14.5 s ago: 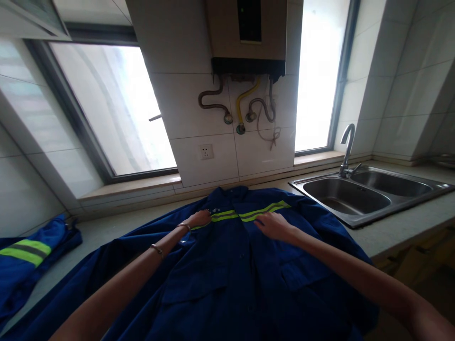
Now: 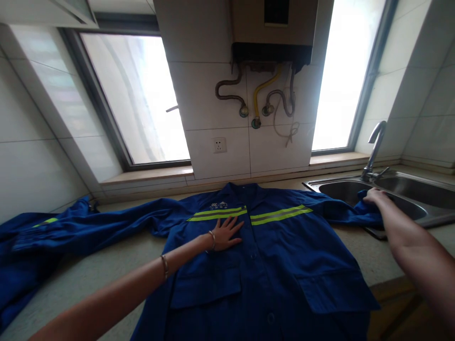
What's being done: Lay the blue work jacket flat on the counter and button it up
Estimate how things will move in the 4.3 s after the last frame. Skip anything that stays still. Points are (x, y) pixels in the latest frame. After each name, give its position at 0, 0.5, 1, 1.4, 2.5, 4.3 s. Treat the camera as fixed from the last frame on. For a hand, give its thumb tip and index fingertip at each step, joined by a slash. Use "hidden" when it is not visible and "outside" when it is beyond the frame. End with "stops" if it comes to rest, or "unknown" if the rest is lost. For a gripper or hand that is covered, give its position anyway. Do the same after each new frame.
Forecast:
left hand: (240, 235)/(243, 219) (234, 215)/(232, 204) (234, 197)/(231, 190) (239, 202)/(235, 195) (251, 227)/(249, 215) (192, 340)/outside

